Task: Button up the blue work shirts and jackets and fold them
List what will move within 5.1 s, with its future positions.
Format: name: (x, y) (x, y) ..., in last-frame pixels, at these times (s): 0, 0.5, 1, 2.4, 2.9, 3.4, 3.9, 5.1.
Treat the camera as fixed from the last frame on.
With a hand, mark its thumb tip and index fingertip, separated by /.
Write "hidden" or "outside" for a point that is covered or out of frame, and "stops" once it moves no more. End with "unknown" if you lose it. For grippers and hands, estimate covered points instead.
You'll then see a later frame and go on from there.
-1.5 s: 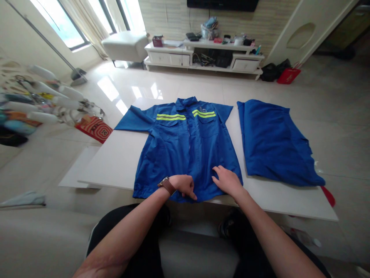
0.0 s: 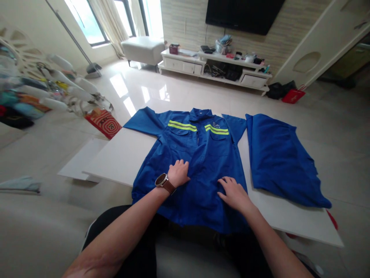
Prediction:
blue work jacket with yellow reflective stripes: (194, 162) (192, 166) (186, 165) (183, 164) (183, 165) (183, 167) (189, 164) (191, 165)
left hand: (189, 181)/(187, 169) (179, 202)/(191, 174) (182, 181)/(186, 181) (189, 183)/(193, 184) (189, 183)/(193, 185) (188, 182)/(193, 182) (188, 176)/(195, 176) (127, 154)/(121, 148)
right hand: (220, 192)/(218, 183) (220, 204)/(217, 187) (213, 164)/(215, 166) (195, 137)/(196, 135) (197, 138)/(198, 135) (196, 137)/(197, 135) stops

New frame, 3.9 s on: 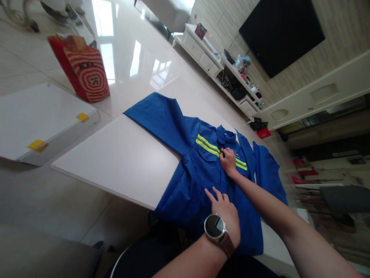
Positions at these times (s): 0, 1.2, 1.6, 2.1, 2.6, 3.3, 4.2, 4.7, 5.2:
blue work jacket with yellow reflective stripes: (213, 181) (217, 185) (211, 182) (211, 185) (219, 187) (209, 176) stops
left hand: (232, 206)/(229, 203) (153, 153)/(140, 139) (154, 152)/(141, 139) (153, 152)/(140, 138) (154, 153)/(141, 138) (152, 153)/(140, 138) (156, 151)/(139, 139) (152, 149)/(133, 137) (156, 149)/(136, 138)
right hand: (223, 153)/(220, 151) (223, 151)/(221, 151) (228, 143)/(226, 140) (225, 149)/(224, 145) (211, 168)/(212, 150) (215, 146)/(215, 134) (257, 253)/(250, 238) stops

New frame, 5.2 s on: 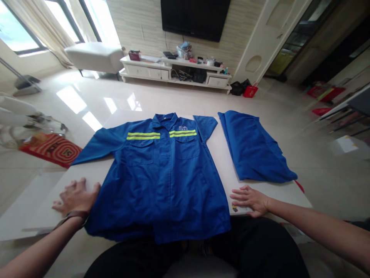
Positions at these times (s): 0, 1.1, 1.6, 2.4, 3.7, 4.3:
left hand: (99, 180)/(85, 180) (98, 181)/(84, 180) (98, 181)/(84, 180) (98, 181)/(84, 179) (91, 185)/(81, 179) (92, 183)/(77, 180)

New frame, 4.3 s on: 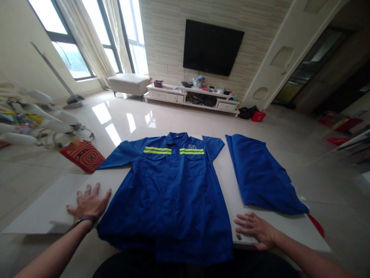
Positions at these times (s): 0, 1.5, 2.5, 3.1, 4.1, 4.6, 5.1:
blue work jacket with yellow reflective stripes: (171, 190) (172, 189) (175, 190) (179, 191) hidden hidden hidden
right hand: (254, 246)/(237, 230) (207, 153)/(207, 151) (208, 150)/(207, 147) (227, 152)/(226, 150) unknown

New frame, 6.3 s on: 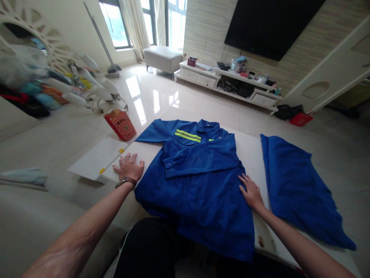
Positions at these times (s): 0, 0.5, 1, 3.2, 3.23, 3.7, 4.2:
blue work jacket with yellow reflective stripes: (200, 178) (194, 176) (195, 174) (197, 189) (197, 192) (212, 179) (207, 180)
left hand: (142, 160)/(138, 155) (143, 138)/(146, 138) (168, 105)/(169, 112) unknown
right hand: (240, 185)/(238, 176) (239, 185)/(237, 176) (239, 185)/(237, 176) outside outside (312, 182)/(293, 183) (260, 225)/(266, 234)

